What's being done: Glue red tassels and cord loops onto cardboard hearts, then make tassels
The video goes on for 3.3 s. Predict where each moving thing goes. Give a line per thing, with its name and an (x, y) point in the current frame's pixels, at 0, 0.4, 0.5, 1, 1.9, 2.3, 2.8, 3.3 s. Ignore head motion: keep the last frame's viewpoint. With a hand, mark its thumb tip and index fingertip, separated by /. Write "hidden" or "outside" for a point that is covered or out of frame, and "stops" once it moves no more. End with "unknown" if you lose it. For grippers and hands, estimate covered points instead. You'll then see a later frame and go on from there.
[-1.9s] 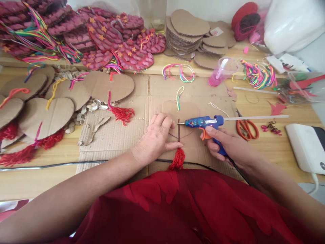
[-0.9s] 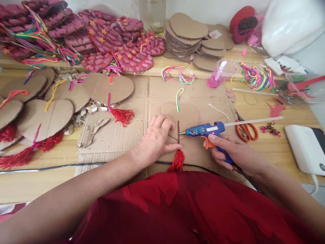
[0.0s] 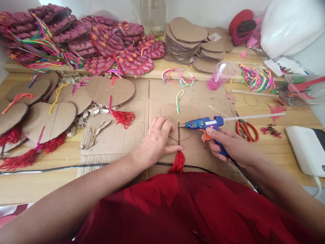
blue hot glue gun: (208, 125) (209, 132) (209, 130) (210, 129) (211, 120) (209, 129) (233, 114) (225, 111)
left hand: (181, 148)/(174, 133) (181, 148)/(174, 133) (181, 148)/(174, 133) (181, 148)/(174, 133) (181, 148)/(173, 133) (181, 148)/(174, 132) (165, 122)/(165, 120) (165, 120)/(154, 108)
right hand: (204, 128)/(209, 139) (206, 135)/(212, 148) (206, 134)/(211, 148) (205, 133)/(210, 144) (205, 123)/(209, 134) (206, 133)/(209, 145) (232, 115)/(221, 126) (226, 111)/(214, 110)

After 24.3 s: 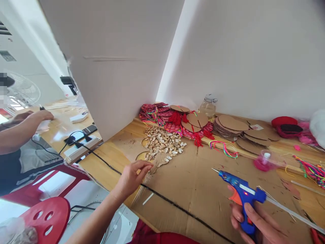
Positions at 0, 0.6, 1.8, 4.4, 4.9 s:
blue hot glue gun: (245, 192) (142, 153) (129, 148) stops
left hand: (152, 166)/(154, 165) (146, 197)/(145, 197) (145, 197)/(151, 196) unknown
right hand: (237, 196)/(230, 203) (142, 160)/(141, 146) (162, 196)/(158, 194) (276, 128)/(291, 115) (278, 129)/(284, 121)

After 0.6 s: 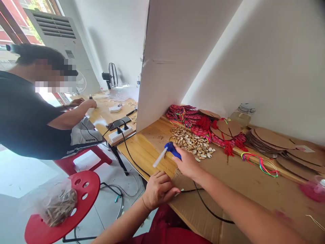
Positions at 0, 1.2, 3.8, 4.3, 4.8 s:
blue hot glue gun: (173, 150) (159, 143) stops
left hand: (179, 191)/(175, 190) (180, 190)/(185, 190) unknown
right hand: (174, 156)/(172, 143) (201, 193)/(196, 190) outside outside outside

